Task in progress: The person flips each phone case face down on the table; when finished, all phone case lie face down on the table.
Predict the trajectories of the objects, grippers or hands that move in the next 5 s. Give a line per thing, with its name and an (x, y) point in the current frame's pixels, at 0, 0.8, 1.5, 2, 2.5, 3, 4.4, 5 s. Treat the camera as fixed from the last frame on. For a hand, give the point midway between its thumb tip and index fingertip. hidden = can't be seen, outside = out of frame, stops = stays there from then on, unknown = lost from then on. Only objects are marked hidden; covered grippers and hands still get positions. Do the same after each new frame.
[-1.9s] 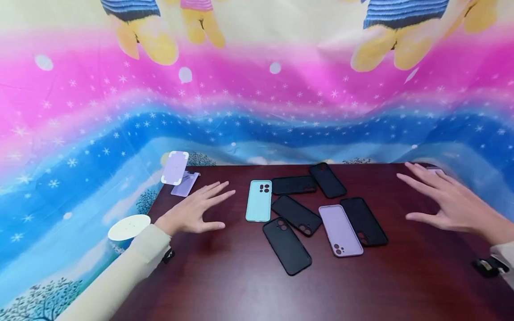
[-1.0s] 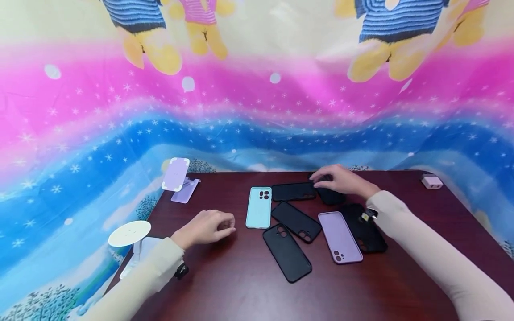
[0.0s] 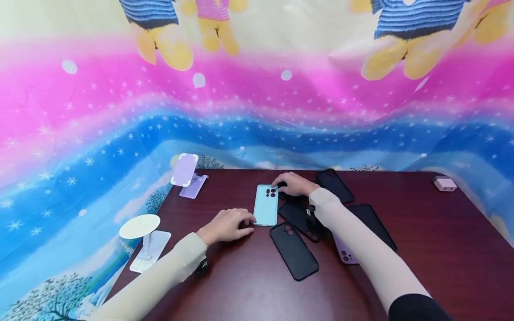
light blue phone case: (266, 205) (264, 206) (261, 201) (264, 197) (272, 197) (283, 196) (287, 189) (279, 191)
left hand: (257, 228) (257, 227) (251, 223) (249, 220) (257, 223) (271, 225) (280, 206) (277, 204)
right hand: (278, 190) (278, 191) (277, 186) (283, 183) (292, 179) (299, 175) (293, 170) (292, 168)

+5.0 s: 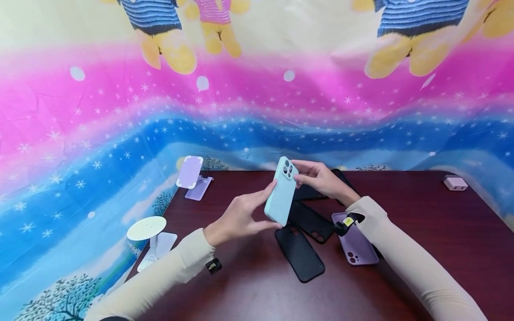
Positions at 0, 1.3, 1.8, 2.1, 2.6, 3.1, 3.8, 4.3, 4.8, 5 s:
light blue phone case: (282, 192) (264, 191) (254, 194) stops
left hand: (280, 205) (260, 202) (251, 208) (248, 210) (246, 209) (246, 209) (266, 209) (299, 263) (305, 285) (301, 284)
right hand: (296, 169) (279, 169) (265, 176) (263, 179) (262, 179) (261, 179) (292, 182) (300, 211) (292, 224) (294, 226)

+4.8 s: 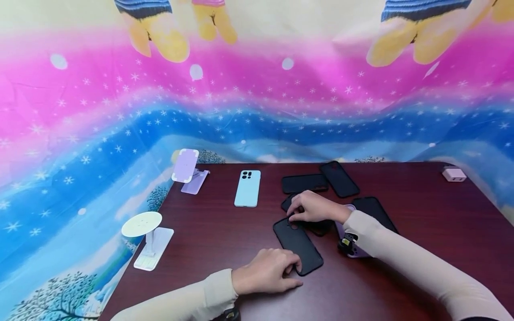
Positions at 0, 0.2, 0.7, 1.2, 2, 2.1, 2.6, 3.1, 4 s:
black phone case: (298, 245) (296, 247) (292, 236) (294, 208) (296, 198) (295, 197) (303, 199) (303, 200) (287, 208)
left hand: (304, 280) (300, 280) (289, 268) (283, 238) (286, 228) (286, 227) (293, 232) (299, 221) (284, 224)
right hand: (291, 219) (292, 220) (295, 208) (303, 179) (303, 174) (301, 175) (305, 175) (306, 179) (303, 184)

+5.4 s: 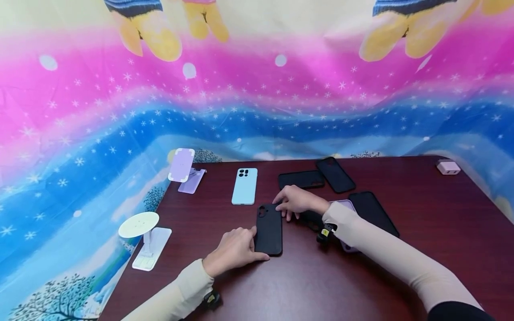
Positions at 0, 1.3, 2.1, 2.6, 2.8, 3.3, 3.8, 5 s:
black phone case: (310, 219) (310, 219) (311, 209) (311, 192) (313, 188) (317, 186) (322, 178) (320, 188)
left hand: (266, 250) (287, 206) (289, 209) (287, 196) (285, 192) (286, 187) (292, 189) (303, 207)
right hand: (277, 207) (327, 219) (322, 229) (331, 212) (337, 205) (343, 197) (353, 172) (342, 163)

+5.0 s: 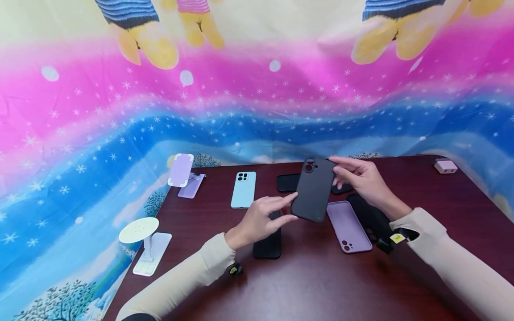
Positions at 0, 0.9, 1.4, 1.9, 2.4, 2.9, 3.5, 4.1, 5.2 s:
black phone case: (313, 189) (310, 201) (306, 218) (305, 224) (305, 227) (307, 232) stops
black phone case: (289, 183) (289, 183) (289, 183) (289, 183) (289, 183) (289, 183) (301, 175) (303, 171) (314, 185)
left hand: (299, 209) (304, 222) (301, 233) (300, 237) (300, 248) (284, 194) (281, 180) (281, 186) (304, 222)
right hand: (338, 164) (326, 176) (314, 196) (311, 203) (310, 209) (325, 189) (320, 187) (323, 180) (317, 170)

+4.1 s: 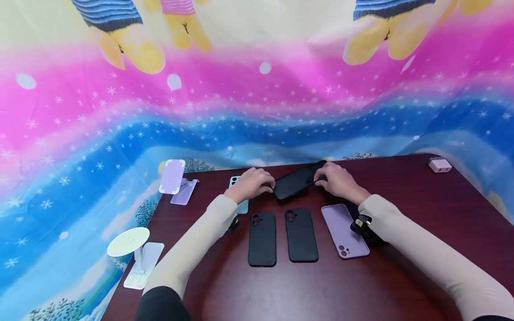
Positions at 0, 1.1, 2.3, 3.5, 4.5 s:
black phone case: (294, 183) (299, 203) (307, 205) (306, 207) (302, 205)
left hand: (276, 190) (299, 228) (303, 231) (303, 222) (304, 217)
right hand: (318, 183) (311, 174) stops

